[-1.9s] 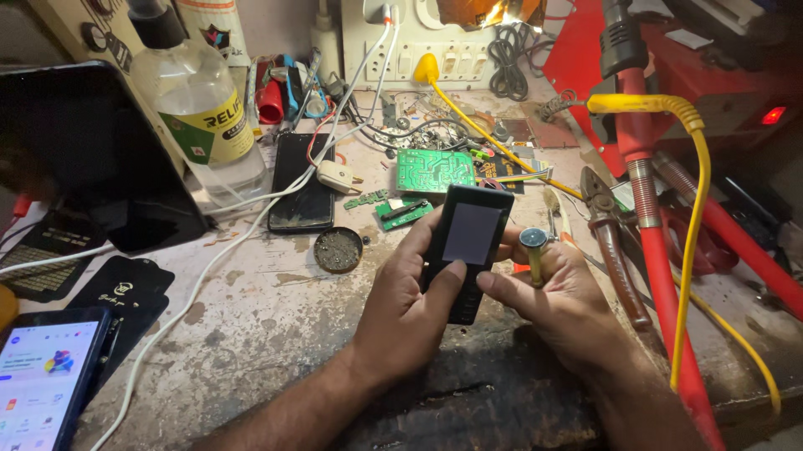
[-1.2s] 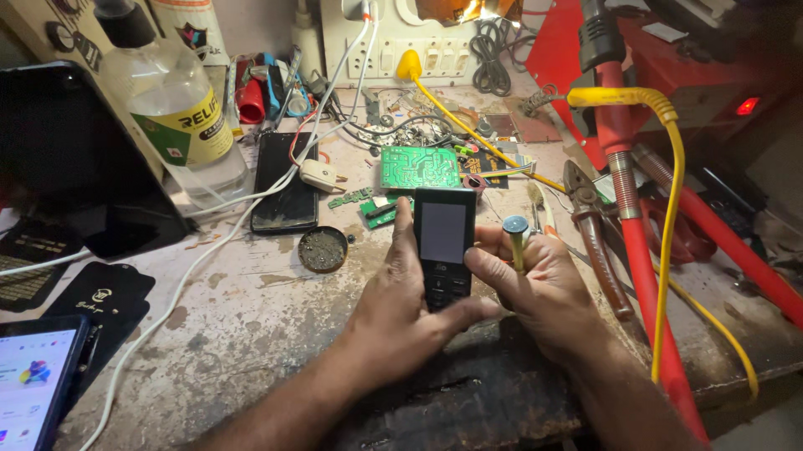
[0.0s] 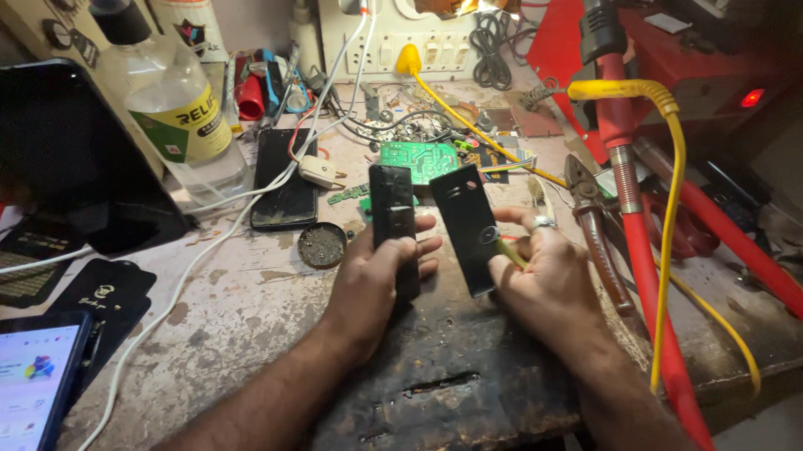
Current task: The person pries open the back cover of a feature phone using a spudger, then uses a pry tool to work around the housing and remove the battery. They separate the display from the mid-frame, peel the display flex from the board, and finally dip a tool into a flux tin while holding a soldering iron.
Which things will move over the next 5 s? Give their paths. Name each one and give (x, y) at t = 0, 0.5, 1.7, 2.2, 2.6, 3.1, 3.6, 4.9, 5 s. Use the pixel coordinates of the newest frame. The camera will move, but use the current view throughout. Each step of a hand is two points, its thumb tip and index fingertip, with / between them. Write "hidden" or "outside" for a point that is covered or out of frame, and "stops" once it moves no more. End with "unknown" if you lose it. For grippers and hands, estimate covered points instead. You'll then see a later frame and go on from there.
black feature phone: (394, 232) (428, 258) (400, 232) (385, 225) (413, 268) (409, 298) (412, 301) (414, 306) (415, 308)
black phone back cover: (468, 229) (441, 243) (474, 239) stops
green precision screwdriver: (508, 252) (518, 226) (484, 216) (444, 276) (516, 231) (522, 217) (498, 233) (514, 296) (513, 303)
left hand: (408, 238)/(425, 217) (406, 228)/(460, 257) (363, 196)/(416, 213) (372, 195)/(344, 146) (423, 300)/(393, 238) (424, 344)/(413, 261) (424, 343)/(419, 270) (423, 356)/(419, 276) (423, 358)/(422, 277)
right hand: (497, 257)/(498, 218) (471, 235)/(462, 210) (468, 220)/(461, 223) (432, 299)/(453, 260) (512, 240)/(507, 215) (509, 233)/(575, 166) (489, 250)/(533, 194) (502, 325)/(555, 271) (495, 331)/(551, 285)

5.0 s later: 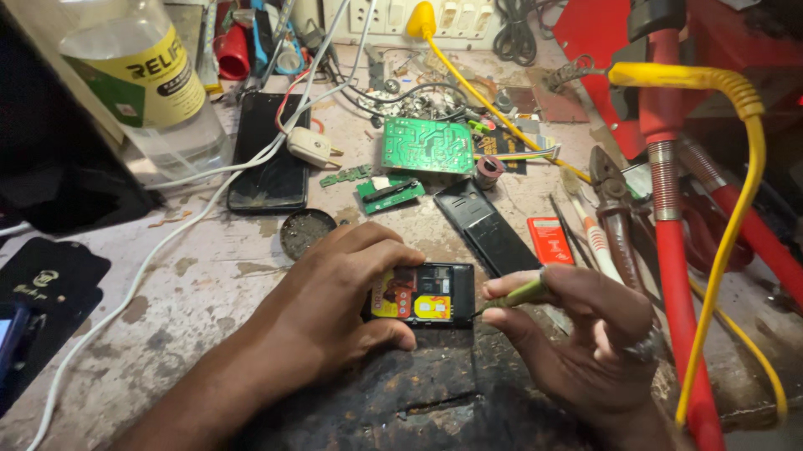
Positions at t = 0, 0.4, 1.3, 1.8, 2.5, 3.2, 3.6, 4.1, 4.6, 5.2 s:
black feature phone: (406, 294) (409, 290) (408, 280) (406, 280) (393, 266) (402, 262) (396, 254) (398, 254) (396, 254) (399, 262)
green precision screwdriver: (517, 296) (520, 285) (473, 260) (458, 259) (419, 251) (426, 237) (437, 237) (436, 246) (432, 249) (461, 198)
left hand: (412, 350)/(416, 261) (413, 347)/(420, 247) (418, 336)/(417, 252) (420, 328)/(415, 254) (418, 290)/(416, 258) (414, 290)/(404, 258) (412, 289)/(400, 253) (413, 293)/(387, 226) (406, 293)/(391, 204) (407, 303)/(392, 210)
right hand: (494, 324)/(563, 278) (499, 306)/(594, 256) (446, 294)/(509, 231) (445, 289)/(488, 221) (430, 281)/(435, 222) (438, 271)/(447, 209) (428, 278)/(454, 202) (435, 288)/(459, 217) (440, 290)/(460, 213) (459, 218)/(505, 160)

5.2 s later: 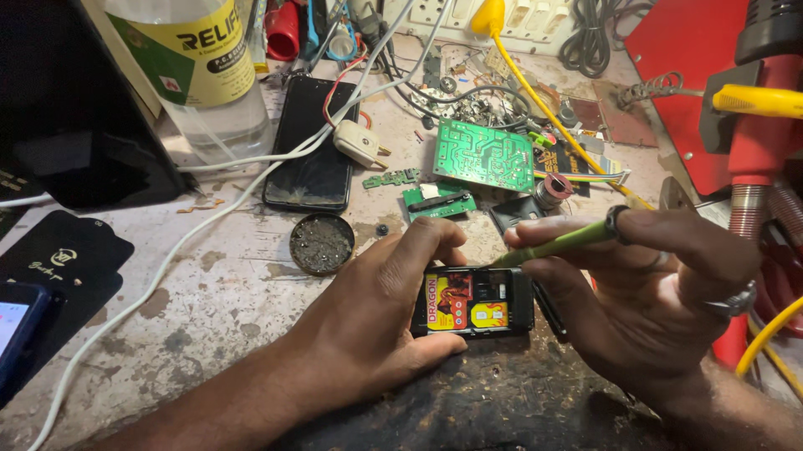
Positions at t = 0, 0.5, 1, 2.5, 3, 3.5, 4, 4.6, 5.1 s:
green precision screwdriver: (552, 247) (598, 213) (561, 237) (602, 238) (568, 244) (563, 246) (543, 250) (556, 246) (550, 260)
left hand: (458, 347)/(456, 242) (452, 349)/(451, 254) (449, 349)/(439, 260) (439, 345)/(452, 260) (442, 345)/(445, 266) (443, 340)/(447, 265) (443, 339)/(447, 266) (439, 346)/(439, 270) (433, 351)/(441, 268)
right hand: (540, 265)/(624, 215) (574, 236)/(670, 157) (534, 273)/(602, 205) (578, 271)/(667, 195) (540, 281)/(614, 213) (527, 281)/(609, 215) (546, 282)/(583, 221) (544, 290)/(593, 219) (547, 298)/(587, 233)

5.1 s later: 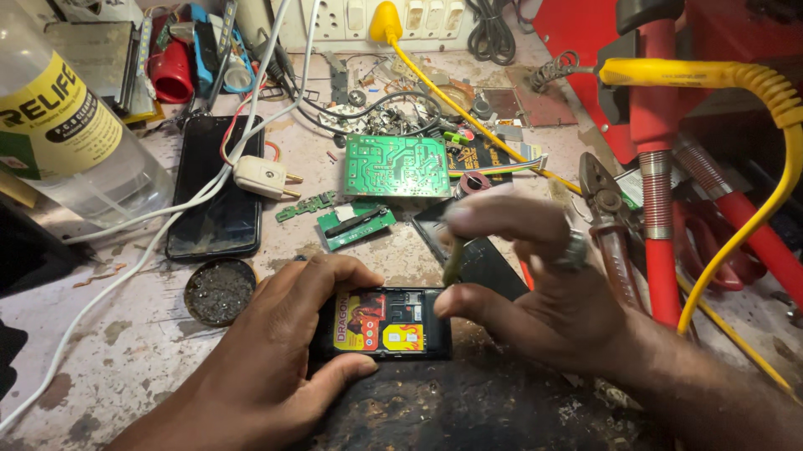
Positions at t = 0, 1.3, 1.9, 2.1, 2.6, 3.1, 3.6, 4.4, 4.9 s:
black feature phone: (375, 322) (379, 326) (382, 289) (365, 321) (353, 357) (357, 342) stops
green precision screwdriver: (453, 261) (472, 222) (463, 274) (467, 245) (469, 253) (459, 275) (455, 291) (455, 241) (455, 234)
left hand: (368, 371)/(364, 284) (370, 369)/(364, 273) (353, 293)/(331, 226) (343, 271)/(334, 223) (371, 316)/(363, 274) (394, 378)/(373, 279) (392, 366)/(364, 247) (398, 383)/(381, 250) (395, 382)/(370, 241)
right hand: (463, 298)/(477, 228) (477, 251)/(464, 184) (443, 306)/(418, 250) (474, 259)/(439, 217) (485, 247)/(519, 186) (460, 301)/(505, 235) (451, 324)/(480, 260) (463, 251)/(497, 188) (439, 261)/(486, 184)

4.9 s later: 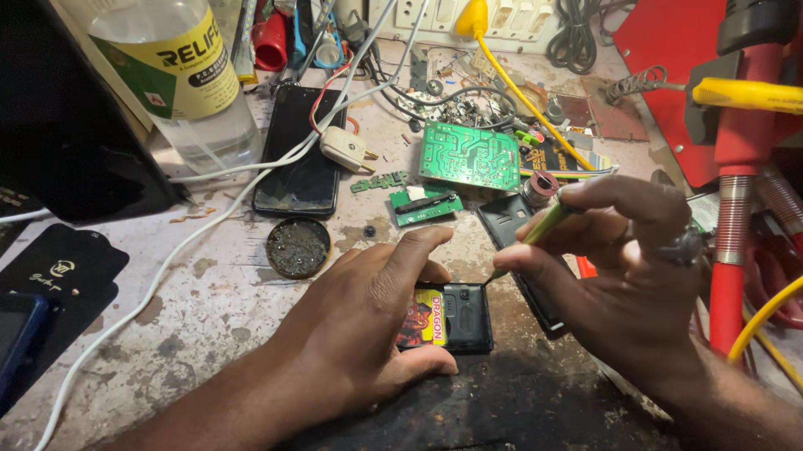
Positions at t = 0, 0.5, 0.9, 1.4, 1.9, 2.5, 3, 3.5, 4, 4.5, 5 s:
black feature phone: (418, 318) (417, 318) (418, 319) (418, 318) (419, 319) (448, 305) (440, 285) (436, 288) (397, 188) (391, 189) (438, 242)
green precision screwdriver: (533, 234) (516, 240) (517, 245) (516, 249) (517, 247) (572, 183) (612, 167) (585, 202) (589, 228) (579, 211) (566, 191)
metal tweezers: hidden hidden hidden hidden hidden hidden (635, 318) (635, 318) (632, 300) (629, 282) (626, 265)
left hand: (448, 368)/(446, 229) (449, 370)/(449, 235) (449, 370)/(450, 243) (447, 368)/(450, 246) (445, 377)/(447, 249) (472, 330)/(433, 315) (469, 285)/(436, 250) (457, 337)/(459, 242) (397, 152)/(414, 180) (378, 139)/(398, 153) (429, 217)/(449, 211)
right hand: (509, 259)/(578, 189) (507, 275)/(553, 201) (511, 271)/(546, 201) (507, 270)/(540, 203) (511, 272)/(541, 202) (557, 203)/(618, 108) (582, 182)/(621, 103) (566, 211)/(566, 180) (541, 238)/(539, 222) (516, 244)/(501, 240) (622, 307)/(652, 309)

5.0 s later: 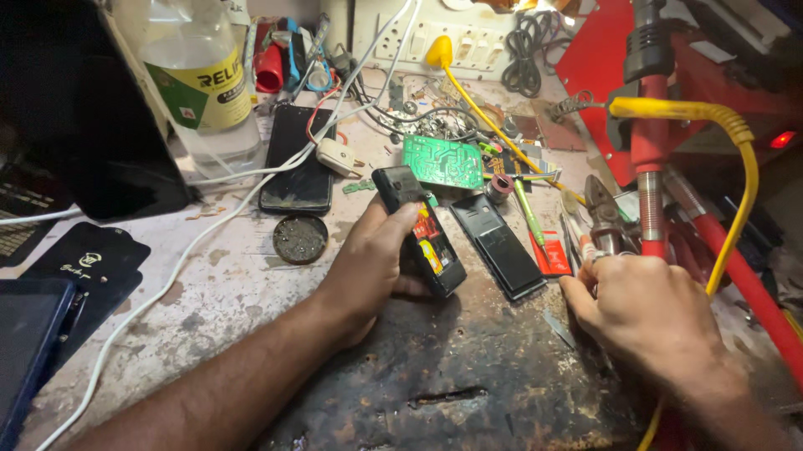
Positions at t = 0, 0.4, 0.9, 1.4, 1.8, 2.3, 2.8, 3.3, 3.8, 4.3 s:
black feature phone: (419, 231) (427, 230) (422, 219) (412, 219) (408, 215) (407, 221) (425, 228) (423, 264) (424, 282) (443, 262)
metal tweezers: (568, 244) (596, 211) (504, 179) (586, 177) (579, 201) (557, 209) (535, 192) (578, 212) (546, 223) (555, 207)
left hand: (412, 209)/(427, 205) (424, 231)/(432, 203) (433, 240)/(435, 200) (425, 232)/(427, 202) (418, 222)/(421, 194) (421, 230)/(423, 203) (427, 232)/(439, 190) (388, 173)/(479, 250) (387, 169)/(480, 256) (446, 256)/(439, 228)
right hand: (570, 283)/(594, 284) (593, 233)/(588, 240) (524, 183)/(521, 170) (534, 195)/(551, 174) (511, 216)/(533, 200) (489, 224)/(510, 209) (517, 199)/(509, 196) (501, 231)/(529, 200) (472, 252)/(493, 220) (486, 232)/(490, 218)

